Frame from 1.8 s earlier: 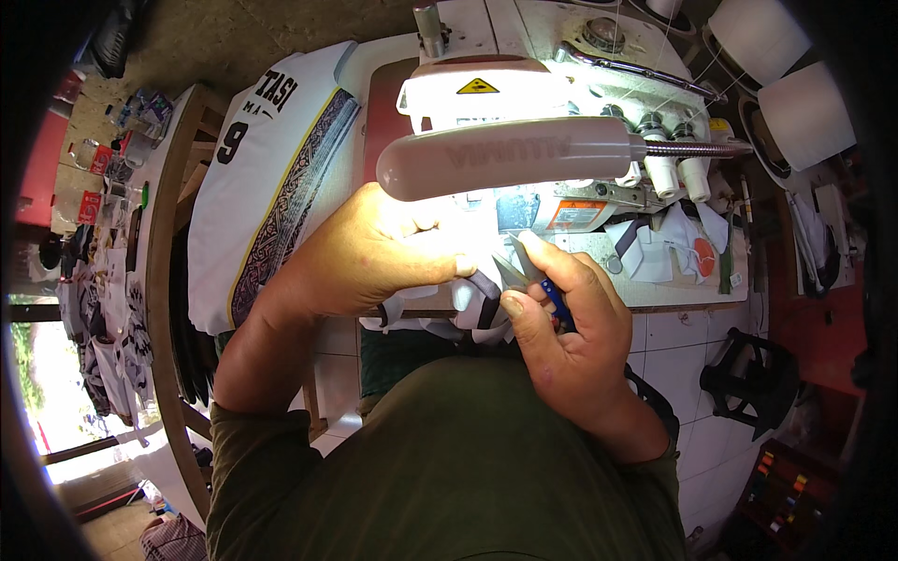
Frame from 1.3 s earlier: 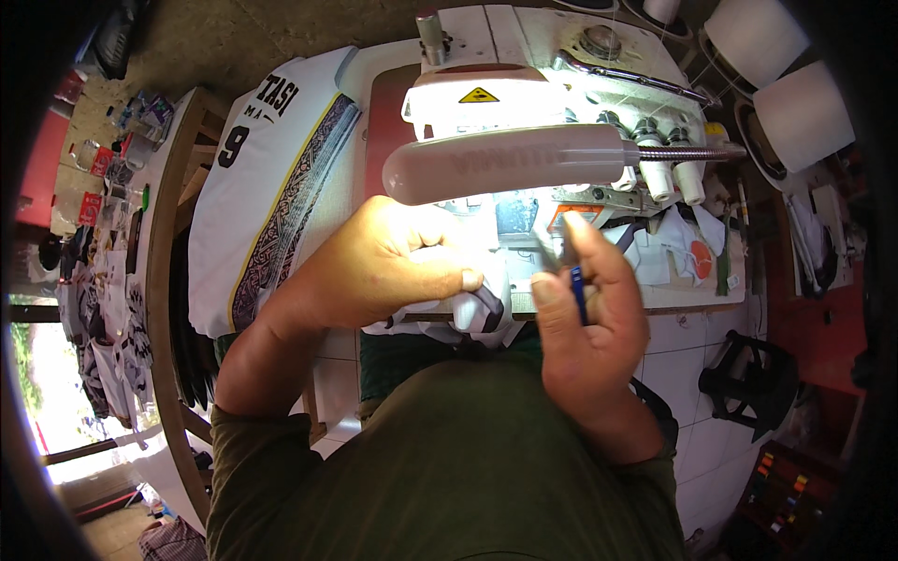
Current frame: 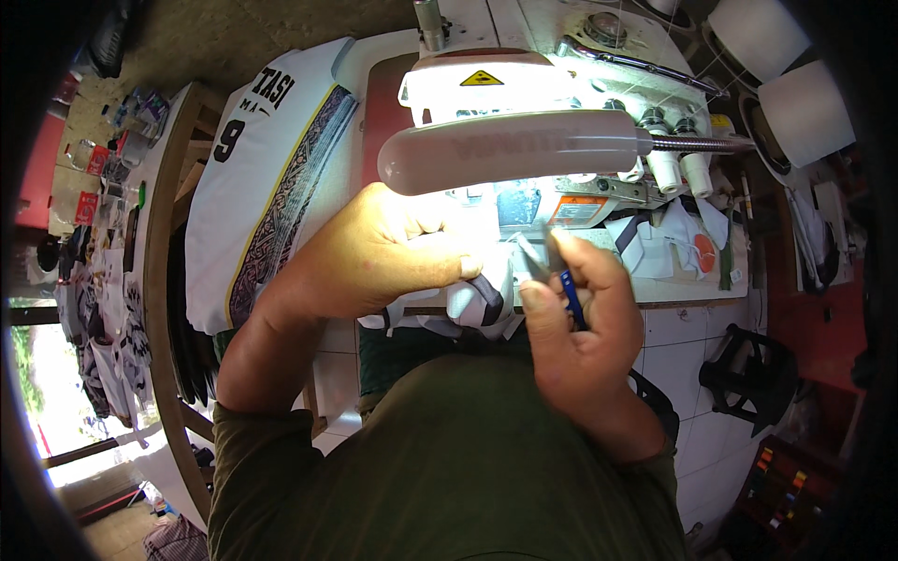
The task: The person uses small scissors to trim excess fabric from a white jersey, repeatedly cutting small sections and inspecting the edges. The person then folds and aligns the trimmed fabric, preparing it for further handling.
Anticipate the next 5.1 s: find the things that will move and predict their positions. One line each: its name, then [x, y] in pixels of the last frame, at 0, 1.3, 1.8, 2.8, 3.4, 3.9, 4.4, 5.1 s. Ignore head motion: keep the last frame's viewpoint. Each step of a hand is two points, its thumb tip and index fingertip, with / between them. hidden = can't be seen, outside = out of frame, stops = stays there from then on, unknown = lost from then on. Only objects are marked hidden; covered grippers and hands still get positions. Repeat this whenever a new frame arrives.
blue-handled thread snips: [558, 275] [562, 369] [537, 319] [501, 326] [509, 333] [506, 334] [505, 319] [521, 332]
white fabric strip with dark stripe: [480, 292] [447, 378] [419, 349] [445, 353] [424, 333] [449, 342] [449, 331] [471, 299]
left hand: [471, 266]/[484, 250] [441, 364]/[448, 338] [385, 353]/[379, 340] [431, 377]/[427, 334] [408, 316]/[408, 316] [433, 359]/[435, 325] [438, 331]/[433, 305] [427, 280]/[409, 280]
right hand: [520, 293]/[557, 233] [521, 423]/[503, 372] [495, 336]/[497, 339] [460, 344]/[457, 348] [460, 343]/[467, 337] [466, 339]/[457, 331] [459, 344]/[458, 332] [499, 281]/[509, 274]

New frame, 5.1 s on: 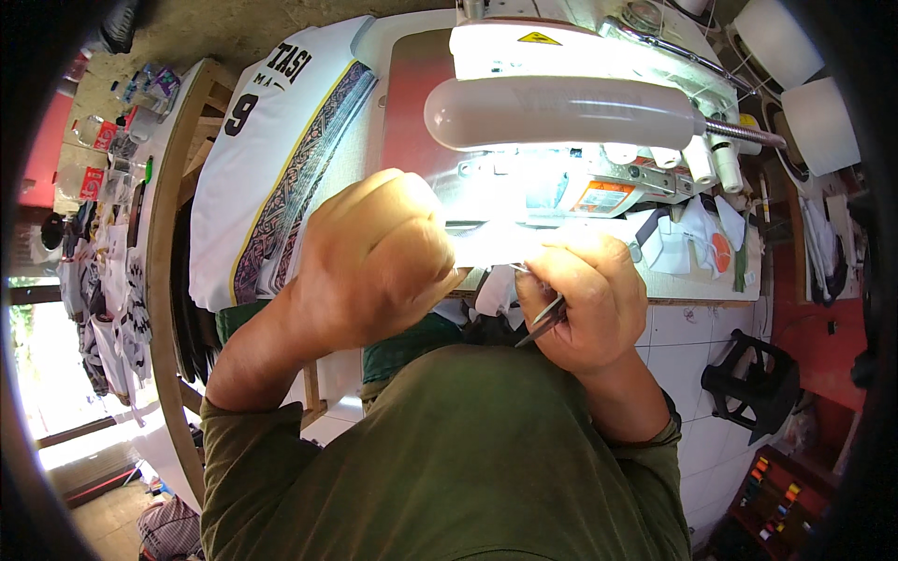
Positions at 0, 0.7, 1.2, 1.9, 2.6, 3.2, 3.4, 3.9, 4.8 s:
blue-handled thread snips: [544, 317] [577, 263] [554, 260] [547, 257] [551, 259] [545, 259] [553, 261] [730, 324] [539, 276]
white fabric strip with dark stripe: [494, 280] [492, 265] [487, 256] [484, 253] [486, 254] [485, 251] [484, 251] [475, 270] [477, 263]
left hand: [448, 259]/[431, 256] [477, 268]/[482, 243] [484, 255]/[482, 247] [484, 258]/[483, 248] [482, 256]/[480, 247] [485, 251]/[483, 249] [482, 253]/[478, 248] [462, 262]/[463, 261] [463, 261]/[474, 263]
right hand: [522, 263]/[536, 255] [517, 262]/[528, 245] [527, 278]/[556, 225] [525, 266]/[546, 219] [529, 271]/[550, 225] [517, 269]/[542, 219] [522, 276]/[550, 226] [679, 311]/[709, 232] [518, 294]/[538, 241]

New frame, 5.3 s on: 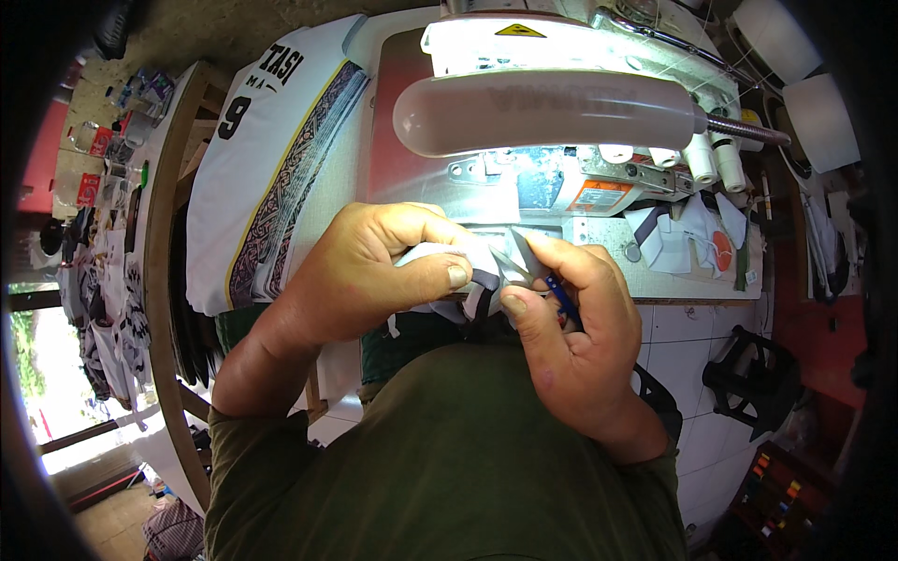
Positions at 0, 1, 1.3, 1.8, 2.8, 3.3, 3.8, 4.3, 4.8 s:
blue-handled thread snips: [539, 276] [550, 281] [714, 287] [543, 287] [535, 284] [531, 281] [544, 274] [581, 277] [553, 292]
white fabric strip with dark stripe: [474, 266] [472, 275] [457, 287] [467, 294] [471, 267] [470, 266] [473, 262] [478, 272] [477, 283]
left hand: [461, 267]/[473, 266] [467, 282]/[466, 278] [438, 285]/[445, 280] [455, 286]/[462, 278] [469, 265]/[475, 254] [471, 266]/[475, 257] [474, 266]/[476, 264] [469, 276]/[468, 274] [465, 294]/[472, 281]
right hand: [511, 292]/[535, 239] [524, 302]/[555, 248] [671, 309]/[710, 217] [492, 296]/[496, 293] [516, 304]/[536, 254] [513, 299]/[533, 248] [514, 289]/[540, 237] [565, 283]/[608, 221] [518, 284]/[520, 260]

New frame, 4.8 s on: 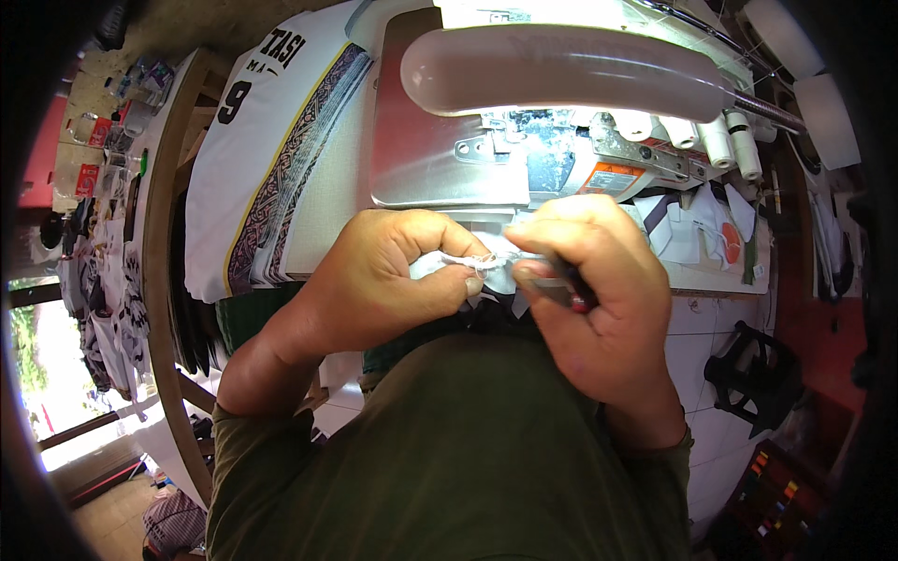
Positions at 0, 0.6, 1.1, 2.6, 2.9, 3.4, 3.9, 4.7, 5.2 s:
blue-handled thread snips: [564, 278] [597, 308] [560, 300] hidden hidden hidden hidden hidden hidden
white fabric strip with dark stripe: [484, 266] [487, 294] [492, 305] [415, 304] [409, 300] [423, 309] [457, 322] [383, 278] [360, 285]
white fabric strip with dark markings: hidden hidden hidden hidden hidden hidden hidden [506, 339] [485, 332]
left hand: [471, 278]/[478, 265] [466, 300]/[469, 294] [461, 309]/[463, 299] [384, 285]/[389, 277] [377, 279]/[382, 276] [425, 330]/[417, 304] [474, 363]/[427, 330] [317, 243]/[326, 238] [325, 254]/[359, 220]
right hand: [526, 268]/[530, 243] [559, 298]/[551, 291] [540, 273]/[558, 234] [463, 323]/[459, 332] [457, 316]/[459, 322] [452, 316]/[452, 321] [471, 323]/[458, 321] [553, 297]/[533, 300] [507, 287]/[493, 278]

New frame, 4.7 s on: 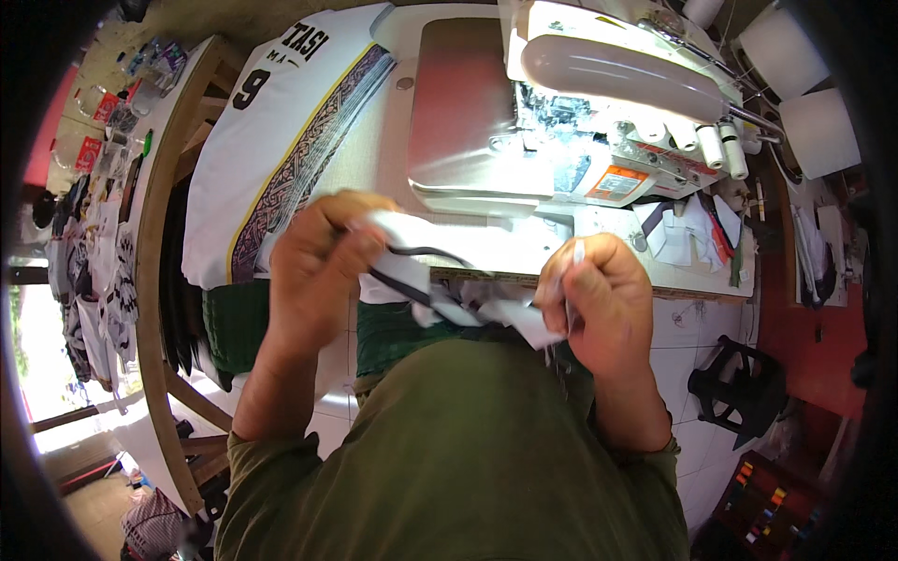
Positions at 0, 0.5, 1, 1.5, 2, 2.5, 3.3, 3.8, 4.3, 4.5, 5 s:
white fabric strip with dark stripe: [410, 259] [386, 265] [324, 330] [249, 226] [406, 348] [432, 218] [409, 193] [505, 308] [499, 292] [492, 295] [496, 276]
white fabric strip with dark markings: [533, 316] [510, 311] [535, 354] [609, 349] hidden hidden hidden hidden hidden hidden hidden
crumpled white jersey with dark trim: [456, 297] [456, 297] [456, 297] [456, 297] [456, 297] [533, 306] [548, 334] hidden hidden hidden hidden
left hand: [347, 220]/[357, 216] [357, 230]/[387, 204] [263, 309]/[274, 274] [85, 180]/[137, 47] [339, 440]/[403, 375] [408, 183]/[445, 160] [401, 247]/[414, 188] [482, 320]/[493, 270] [470, 271]/[469, 257] [467, 269]/[466, 261] [471, 290]/[483, 277]
right hand: [577, 275]/[557, 279] [534, 267]/[519, 261] [662, 384]/[647, 337] [794, 392]/[795, 371] [437, 275]/[416, 266] [492, 329]/[499, 294] [599, 355]/[598, 341] [516, 283]/[503, 266] [521, 274]/[502, 279] [517, 273]/[502, 276] [493, 280]/[490, 271]

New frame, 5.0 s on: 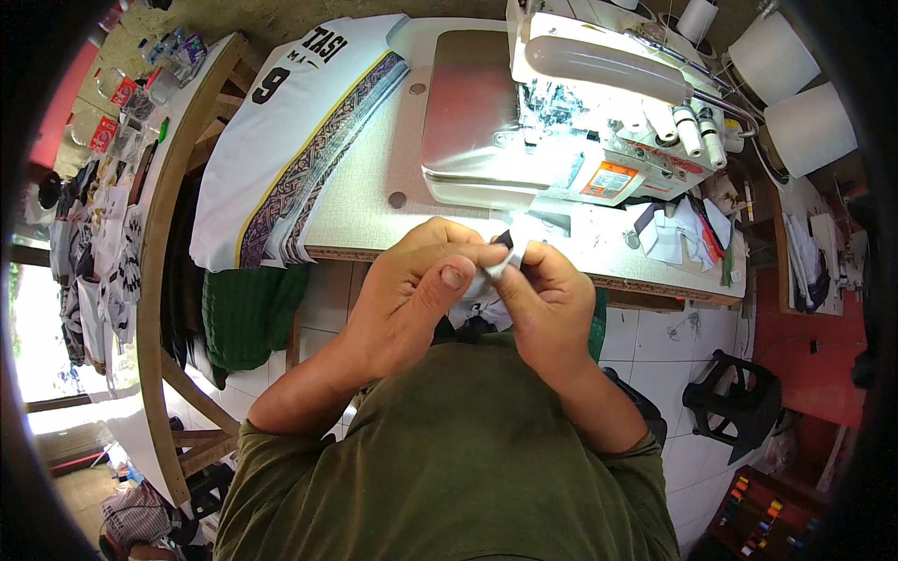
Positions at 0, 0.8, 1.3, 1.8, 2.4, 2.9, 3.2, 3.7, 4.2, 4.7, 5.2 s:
white fabric strip with dark stripe: [497, 259] [491, 252] [478, 259] [486, 263] [518, 319] [476, 257] [478, 254] [496, 238] [513, 234] [522, 218] [516, 222]
left hand: [475, 265]/[485, 258] [478, 245]/[475, 244] [465, 214]/[462, 230] [479, 207]/[473, 204] [483, 374]/[493, 374] [451, 191]/[447, 205] [455, 179]/[456, 196] [489, 159]/[479, 159] [511, 202]/[525, 184] [509, 198]/[519, 170] [511, 196]/[523, 170]
right hand: [494, 266]/[491, 258] [481, 272]/[481, 268] [473, 295]/[469, 295] [483, 308]/[478, 302] [507, 255]/[505, 238] [480, 315]/[484, 313] [485, 292]/[487, 301] [493, 271]/[488, 272] [496, 271]/[488, 272] [512, 252]/[499, 249] [496, 261]/[485, 254]

